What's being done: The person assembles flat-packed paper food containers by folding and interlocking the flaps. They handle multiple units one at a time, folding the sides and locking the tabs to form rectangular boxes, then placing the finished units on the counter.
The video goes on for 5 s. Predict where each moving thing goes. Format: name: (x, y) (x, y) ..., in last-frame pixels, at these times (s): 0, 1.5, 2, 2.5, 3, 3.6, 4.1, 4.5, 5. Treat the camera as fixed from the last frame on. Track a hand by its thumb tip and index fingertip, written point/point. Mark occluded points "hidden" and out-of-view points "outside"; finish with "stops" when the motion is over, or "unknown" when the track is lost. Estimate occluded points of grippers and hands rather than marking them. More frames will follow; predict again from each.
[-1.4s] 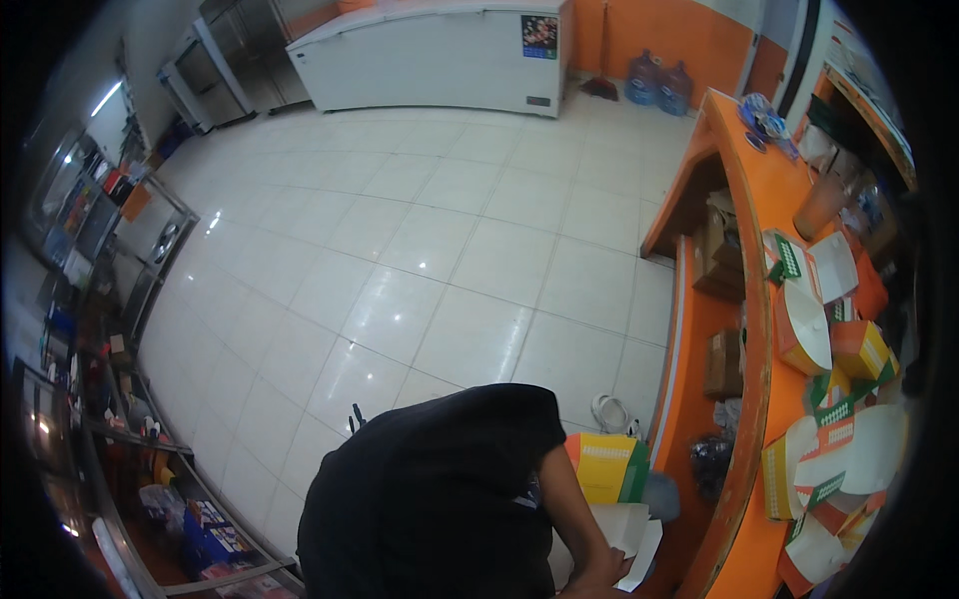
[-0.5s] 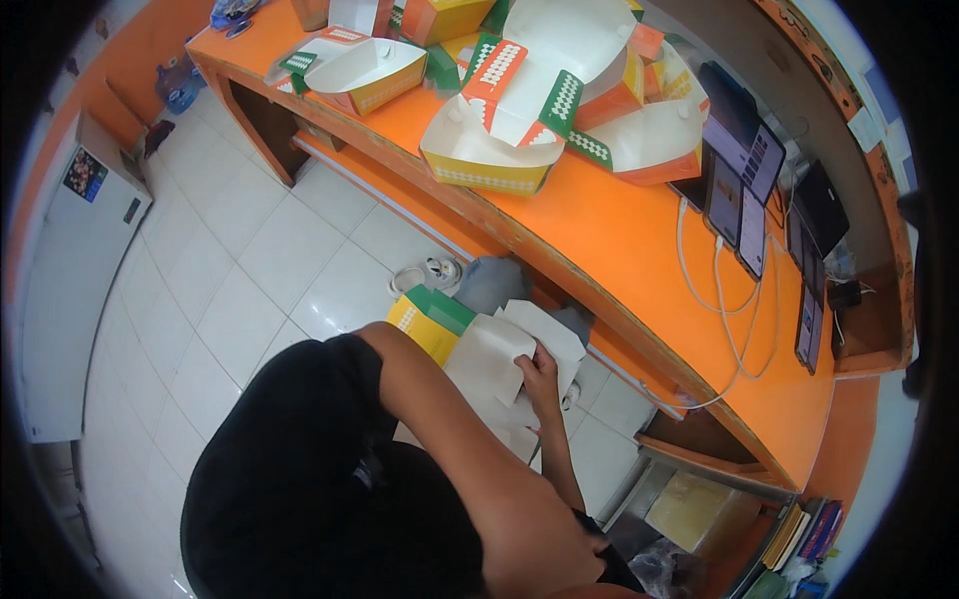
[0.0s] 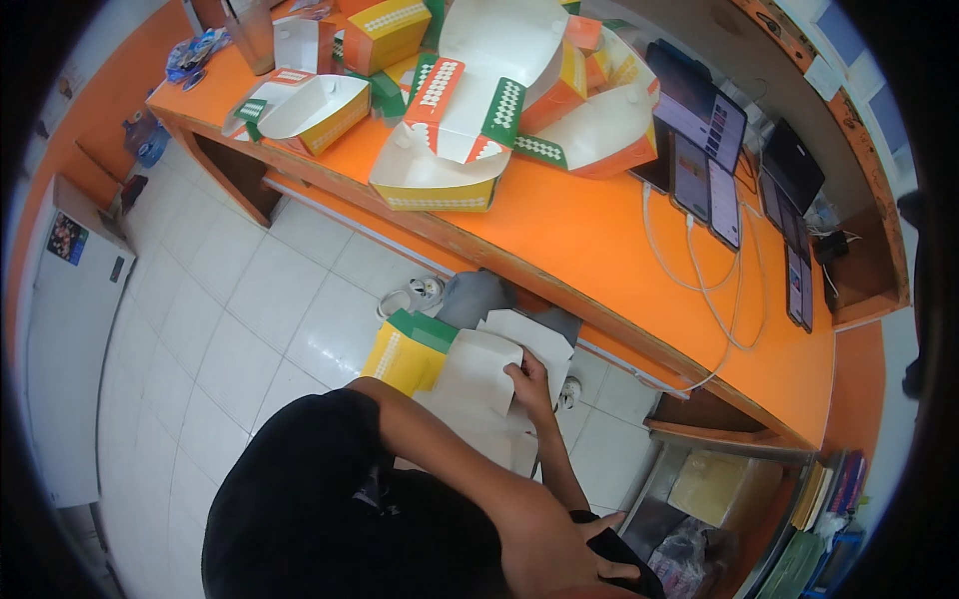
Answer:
yellow, green and orange paper food box with white inside: (477, 392) (509, 413) (496, 397) (492, 382) (500, 395) (500, 387) stops
left hand: outside (501, 356)/(507, 349) (498, 364)/(478, 364) (466, 345)/(458, 352) (472, 370)/(469, 367) (478, 375)/(469, 369) (474, 373)/(462, 371) (468, 376)/(461, 370) (473, 385)/(456, 372)
right hand: (506, 367)/(504, 347) (556, 371)/(581, 350) (452, 401)/(489, 363) (465, 387)/(471, 380) (479, 378)/(479, 372) (482, 381)/(481, 371) (478, 382)/(478, 373) stops

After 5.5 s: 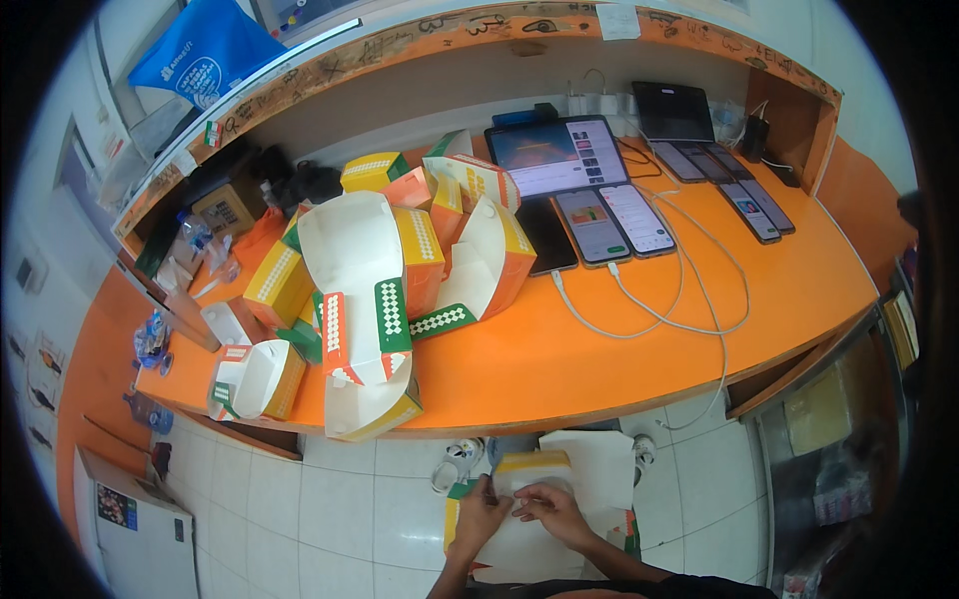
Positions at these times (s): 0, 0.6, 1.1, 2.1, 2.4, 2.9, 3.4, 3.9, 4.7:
yellow, green and orange paper food box with white inside: (527, 509) (509, 499) (498, 495) (503, 504) (506, 507) (507, 521) (508, 525) (504, 525) (542, 520)
left hand: (506, 499)/(495, 490) (484, 486)/(469, 484) (562, 489)/(541, 461) (552, 517)/(547, 501) (546, 507)/(540, 497) (550, 490)/(543, 478) (552, 494)/(545, 485) (546, 491)/(539, 485) (554, 512)/(558, 498)
right hand: (526, 500)/(521, 498) (542, 486)/(543, 471) (552, 493)/(561, 470) (556, 489)/(562, 486) (561, 484)/(565, 483) (557, 487)/(555, 484) (558, 489)/(554, 487) (553, 493)/(547, 491) (559, 490)/(564, 481)

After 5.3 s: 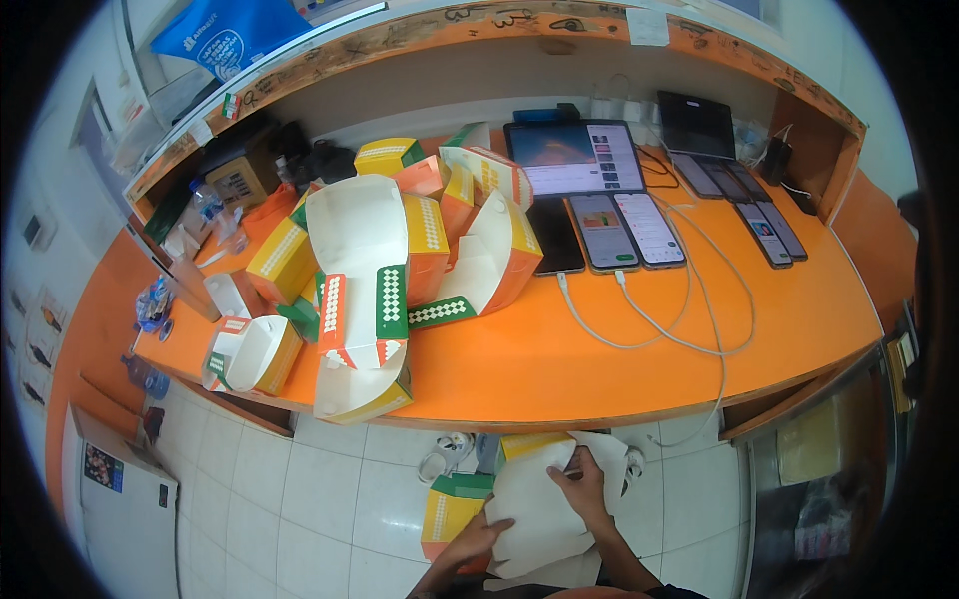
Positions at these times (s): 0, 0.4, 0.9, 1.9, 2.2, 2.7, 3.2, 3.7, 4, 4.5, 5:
yellow, green and orange paper food box with white inside: (536, 506) (492, 488) (492, 486) (494, 492) (461, 503) (486, 497) (517, 506) (563, 509) (568, 507) (562, 501) (541, 478)
left hand: (513, 519)/(503, 497) (457, 496)/(450, 482) (467, 494)/(460, 486) (459, 529)/(450, 532) (426, 532)/(418, 533) (456, 534)/(446, 527) (477, 532)/(467, 522) (519, 518)/(517, 507) (542, 502)/(537, 484) (528, 481)/(529, 465) (493, 475)/(490, 453)
right hand: (553, 470)/(564, 460) (476, 554)/(474, 534) (479, 533)/(470, 527) (463, 526)/(467, 524) (427, 550)/(430, 535) (470, 526)/(470, 528) (481, 532)/(478, 526) (523, 517)/(524, 514) (546, 489)/(542, 486) (530, 492)/(520, 484) (561, 492)/(575, 467)

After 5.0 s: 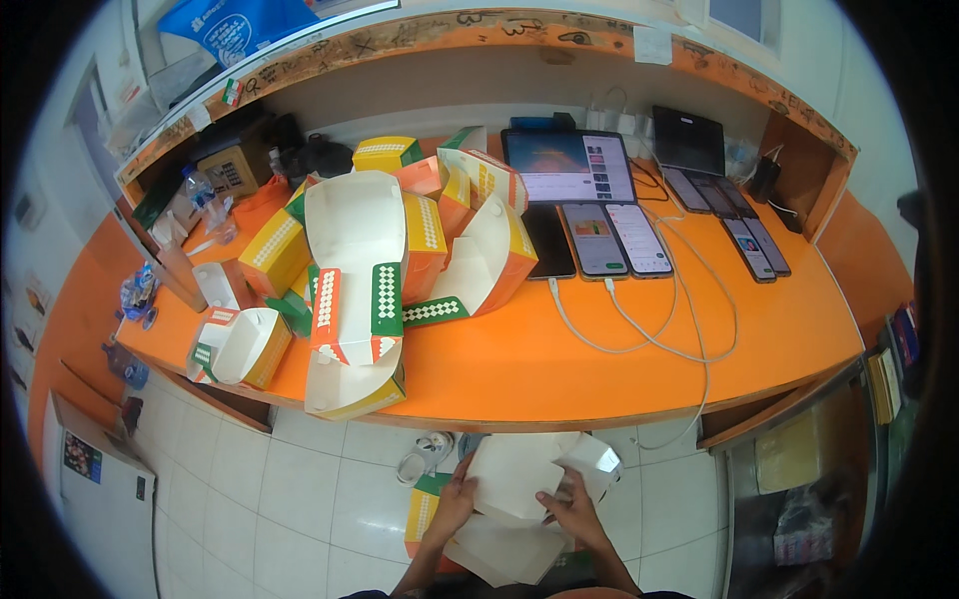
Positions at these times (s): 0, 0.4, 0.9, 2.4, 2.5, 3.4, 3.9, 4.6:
yellow, green and orange paper food box with white inside: (524, 479) (531, 488) (525, 487) (501, 484) (501, 485) (461, 486) stops
left hand: (477, 476)/(473, 454) (544, 527)/(543, 500) (525, 501)/(513, 498) (533, 511)/(531, 510) (533, 511)/(531, 510) (500, 524)/(498, 518) (507, 523)/(503, 518) (517, 523)/(509, 515)
right hand: (545, 494)/(558, 470) (550, 500)/(554, 480) (534, 503)/(534, 504) (536, 507)/(541, 514) (537, 507)/(541, 514) (506, 512)/(512, 515) (511, 512)/(517, 517) (517, 514)/(526, 518)

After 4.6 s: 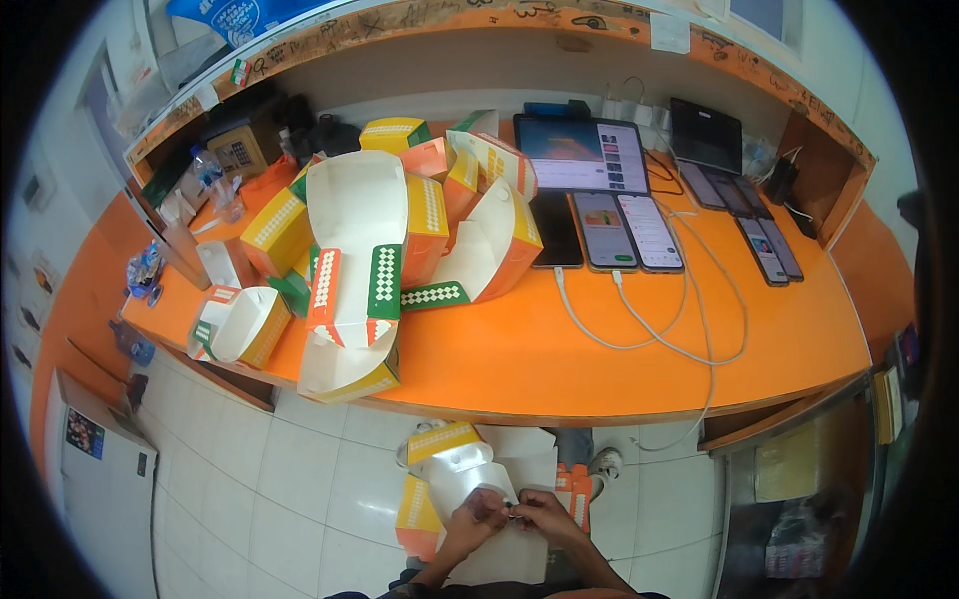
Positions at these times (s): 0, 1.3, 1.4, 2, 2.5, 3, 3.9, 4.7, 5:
yellow, green and orange paper food box with white inside: (458, 476) (447, 478) (444, 477) (450, 476) (452, 486) (438, 489) (448, 482) (453, 476) (463, 468)
left hand: (510, 516)/(503, 507) (496, 508)/(496, 518) (494, 507)/(495, 516) (497, 508)/(494, 515) (497, 515)/(497, 520) (486, 517)/(484, 515) (494, 519)/(492, 512) (481, 510)/(488, 506) (487, 512)/(494, 509)
right hand: (511, 506)/(520, 512) (505, 505)/(503, 512) (504, 504)/(504, 511) (506, 505)/(507, 509) (505, 510)/(512, 513) (493, 512)/(498, 515) (498, 515)/(504, 521) (487, 515)/(490, 492) (490, 513)/(487, 498)

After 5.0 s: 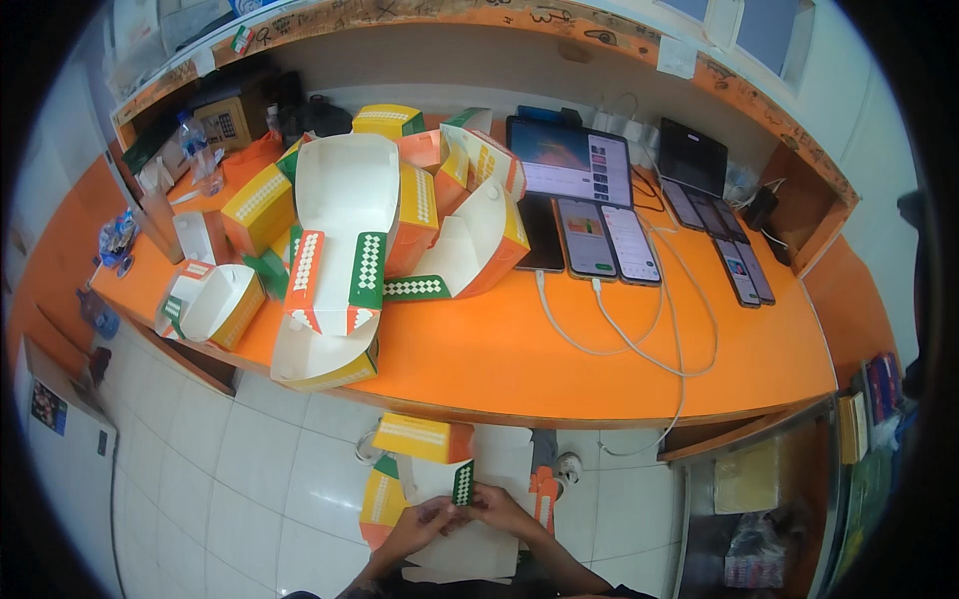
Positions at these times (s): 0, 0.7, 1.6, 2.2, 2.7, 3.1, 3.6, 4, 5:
yellow, green and orange paper food box with white inside: (429, 464) (443, 470) (458, 473) (462, 470) (459, 466) (443, 467) (484, 496) (470, 527) (456, 513)
left hand: (452, 510)/(459, 507) (457, 503)/(454, 508) (441, 496)/(433, 497) (455, 507)/(448, 474) (454, 509)/(449, 467) (434, 502)/(440, 481) (447, 556)/(456, 538) (427, 537)/(413, 480) (451, 550)/(443, 512)
right hand: (455, 511)/(452, 496) (456, 506)/(452, 494) (471, 505)/(470, 500) (473, 495)/(481, 474) (467, 508)/(473, 472) (461, 505)/(465, 482) (504, 469)/(511, 453) (483, 506)/(482, 490) (465, 539)/(451, 538)

